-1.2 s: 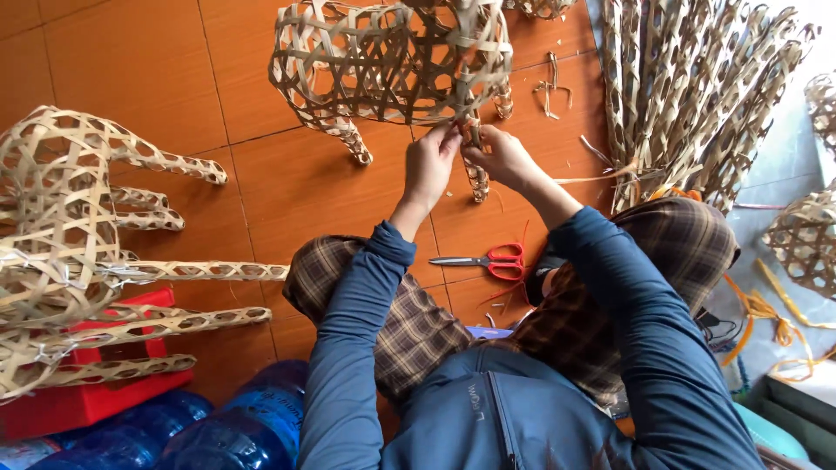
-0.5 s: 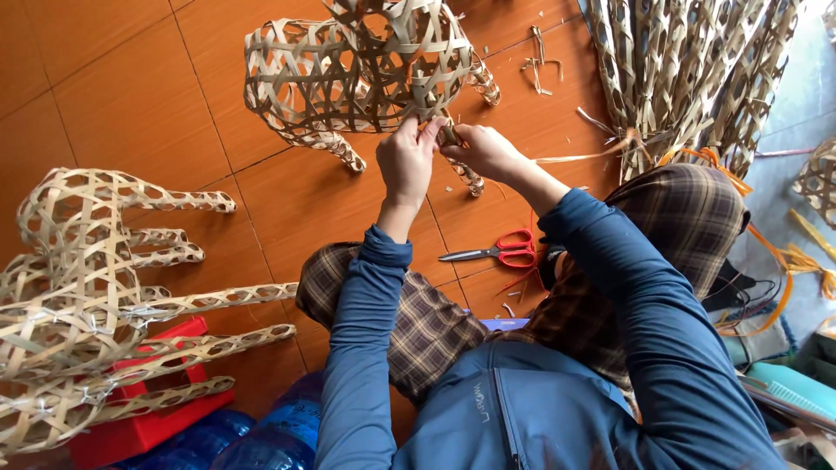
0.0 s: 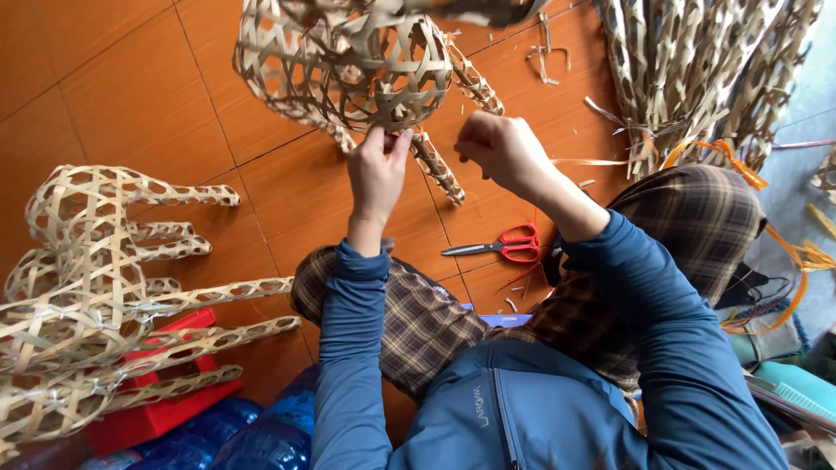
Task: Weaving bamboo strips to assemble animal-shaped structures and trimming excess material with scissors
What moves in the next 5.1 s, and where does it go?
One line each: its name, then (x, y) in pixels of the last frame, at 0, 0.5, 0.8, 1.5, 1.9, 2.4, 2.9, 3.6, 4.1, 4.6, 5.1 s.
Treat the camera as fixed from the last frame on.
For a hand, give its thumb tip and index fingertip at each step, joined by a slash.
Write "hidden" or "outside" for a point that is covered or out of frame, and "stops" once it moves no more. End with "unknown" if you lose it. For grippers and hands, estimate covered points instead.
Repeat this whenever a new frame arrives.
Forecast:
woven bamboo animal frame: (355, 65) (363, 71) (363, 71) (363, 71) (363, 71) (364, 77) (365, 68) (372, 71) stops
orange plastic string: (575, 162) (555, 162) (555, 175) (555, 179) (556, 166) (550, 164) (553, 158) (541, 168) stops
left hand: (412, 130)/(404, 138) (414, 158)/(412, 157) (435, 167)/(436, 167) (420, 160)/(424, 166) (414, 163)/(420, 167) (419, 149)/(409, 146) (422, 143)/(400, 145) (441, 157)/(457, 165) (427, 160)/(439, 169) (420, 152)/(427, 167) (423, 155)/(431, 167)
right hand: (459, 147)/(461, 145) (443, 164)/(444, 160) (445, 170)/(446, 166) (460, 149)/(459, 149) (466, 128)/(466, 135) (429, 131)/(424, 133) (426, 131)/(438, 144) (443, 153)/(446, 157) (432, 157)/(442, 161) (426, 160)/(438, 163) (432, 155)/(439, 160)

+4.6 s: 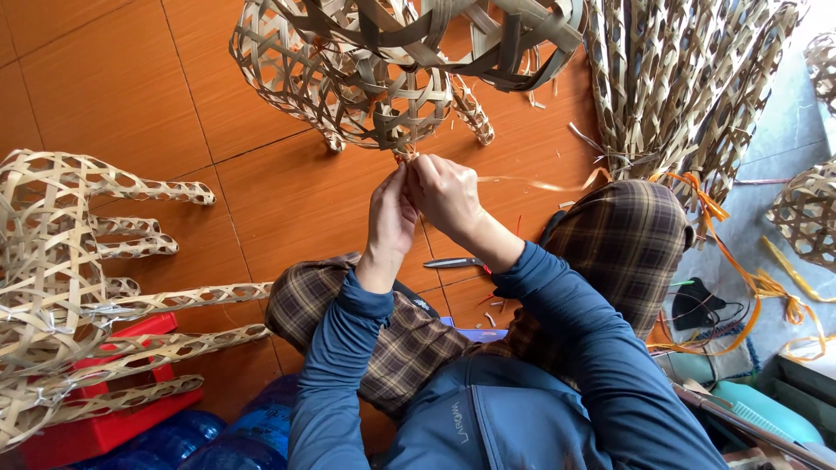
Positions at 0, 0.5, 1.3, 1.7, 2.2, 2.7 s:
left hand: (403, 162)/(409, 177) (405, 164)/(413, 176) (408, 169)/(418, 175) (408, 170)/(418, 174) (392, 165)/(398, 162) (401, 163)/(393, 151)
right hand: (409, 169)/(421, 173) (415, 165)/(422, 170) (416, 165)/(411, 160) (417, 164)/(411, 156) (412, 157)/(418, 156) (412, 158)/(411, 146)

